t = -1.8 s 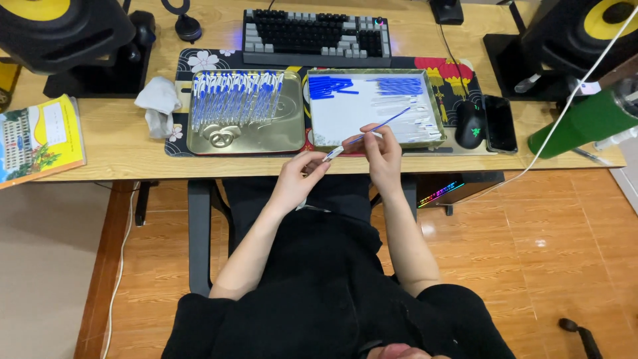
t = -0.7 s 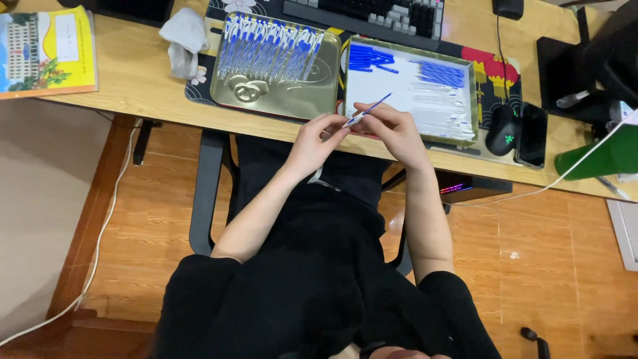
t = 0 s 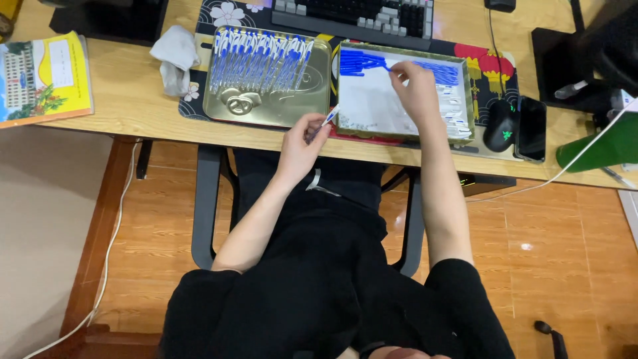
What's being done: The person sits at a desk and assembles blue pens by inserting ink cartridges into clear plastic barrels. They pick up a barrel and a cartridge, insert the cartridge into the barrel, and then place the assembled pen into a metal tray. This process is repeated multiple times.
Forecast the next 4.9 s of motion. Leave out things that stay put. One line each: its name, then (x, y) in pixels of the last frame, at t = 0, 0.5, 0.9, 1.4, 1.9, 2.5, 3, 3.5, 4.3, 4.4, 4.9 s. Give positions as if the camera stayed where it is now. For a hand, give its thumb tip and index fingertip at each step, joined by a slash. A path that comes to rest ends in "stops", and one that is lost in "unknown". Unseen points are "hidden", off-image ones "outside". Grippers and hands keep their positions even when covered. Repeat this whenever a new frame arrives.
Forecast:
clear pen barrel with white clip: (326, 122) (339, 143) (348, 143) (349, 147) (349, 151) (349, 153) (346, 157) (350, 158) (345, 154) (349, 153) (353, 154)
blue pen plunger: (390, 70) (357, 141) (389, 129) (387, 137) (382, 143) (379, 148) (376, 154) hidden hidden hidden hidden
left hand: (329, 129)/(328, 121) (350, 147)/(349, 144) (351, 145)/(355, 139) (354, 152)/(352, 144) (354, 157)/(354, 146) (352, 159)/(353, 149) (355, 161)/(356, 149) (354, 161)/(358, 150) (348, 155)/(350, 147) (351, 158)/(352, 150) (353, 159)/(353, 150)
right hand: (387, 81)/(386, 77) (354, 142)/(353, 135) (388, 130)/(390, 123) (373, 142)/(385, 120) (367, 145)/(370, 138) (367, 152)/(368, 144) (375, 162)/(391, 107) (374, 163)/(388, 106) (392, 159)/(412, 106) (383, 163)/(403, 107) (393, 162)/(411, 108)

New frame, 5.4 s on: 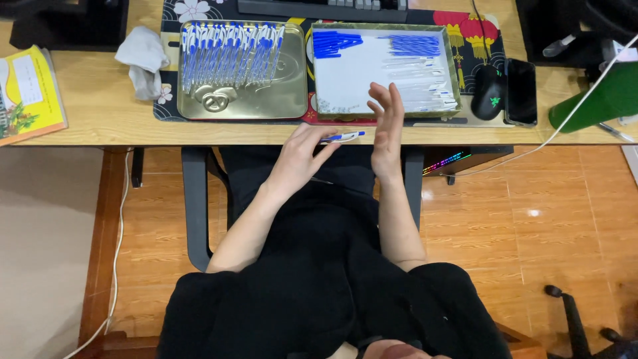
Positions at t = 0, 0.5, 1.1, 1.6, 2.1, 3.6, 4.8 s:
clear pen barrel with white clip: (333, 139) (272, 84) (278, 41) (279, 55) stops
clear pen barrel with white clip: hidden hidden hidden (407, 71) (327, 106) (305, 122) (321, 136)
left hand: (336, 143)/(337, 129) (280, 87)/(272, 86) (284, 48)/(282, 38) (279, 92)/(284, 87) (316, 101)/(331, 120) (308, 125)/(319, 124) (324, 137)/(328, 136)
right hand: (383, 138)/(393, 85) (379, 105)/(391, 80) (415, 75)/(408, 72) (401, 74)/(402, 74) (326, 121)/(322, 118) (344, 104)/(340, 95) (341, 123)/(335, 116)

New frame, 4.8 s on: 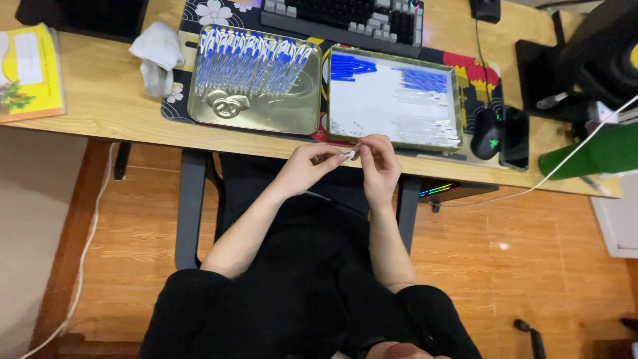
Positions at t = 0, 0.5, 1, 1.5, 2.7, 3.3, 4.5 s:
clear pen barrel with white clip: (341, 157) (336, 152) (337, 153) (334, 153) (332, 150) (326, 148) (325, 145)
thin blue ink cartridge: hidden hidden hidden hidden (431, 69) (392, 123) hidden
left hand: (345, 159)/(348, 158) (345, 157)/(345, 151) (345, 160)/(344, 152) (345, 160)/(343, 148) (342, 153)/(340, 146) (337, 153)/(334, 142) (338, 149)/(330, 141)
right hand: (364, 147)/(359, 140) (362, 150)/(360, 145) (365, 151)/(362, 146) (355, 156)/(354, 144) (434, 84)/(434, 76) (388, 130)/(386, 117) (368, 104)/(364, 99)

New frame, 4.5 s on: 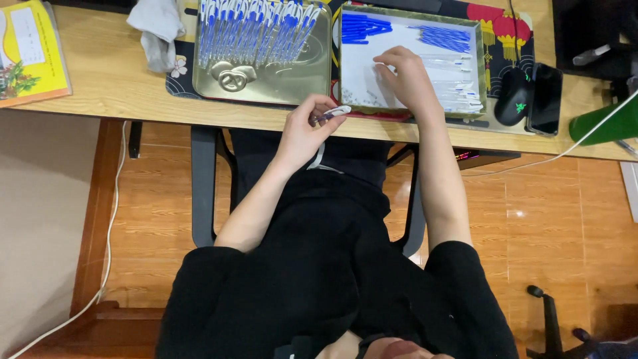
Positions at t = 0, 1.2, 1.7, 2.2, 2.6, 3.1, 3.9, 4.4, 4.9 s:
clear pen barrel with white clip: (330, 114) (340, 124) (340, 123) (337, 122) (344, 125) (343, 124) (344, 128) (345, 128) (355, 134)
blue pen plunger: hidden (362, 124) (375, 114) (382, 109) (369, 116) (376, 115) (374, 123) (375, 125) hidden
left hand: (344, 118)/(335, 109) (350, 129)/(346, 117) (352, 126)/(348, 117) (348, 123)/(352, 105) (349, 127)/(354, 104) (350, 128)/(354, 107) (352, 134)/(359, 114) (353, 134)/(358, 118) (355, 139)/(363, 130)
right hand: (377, 66)/(373, 60) (368, 126)/(369, 122) (377, 113)/(373, 109) (374, 113)/(385, 90) (356, 124)/(373, 94) (362, 121)/(377, 93) (360, 127)/(361, 122) (372, 128)/(389, 85) (354, 144)/(369, 86)

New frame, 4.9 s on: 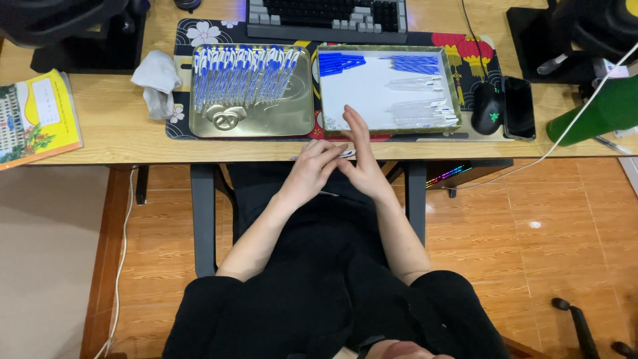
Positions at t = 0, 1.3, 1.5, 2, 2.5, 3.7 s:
clear pen barrel with white clip: (338, 155) (336, 150) (335, 149) (292, 92) (294, 65) (288, 66)
left hand: (341, 160)/(347, 151) (341, 153)/(342, 142) (340, 153)/(342, 143) (300, 93)/(295, 94) (301, 104)/(302, 91) (312, 93)/(299, 77)
right hand: (337, 163)/(345, 111) (361, 147)/(380, 103) (359, 150)/(376, 104) (374, 125)/(387, 98) (400, 104)/(395, 97) (406, 89)/(409, 84)

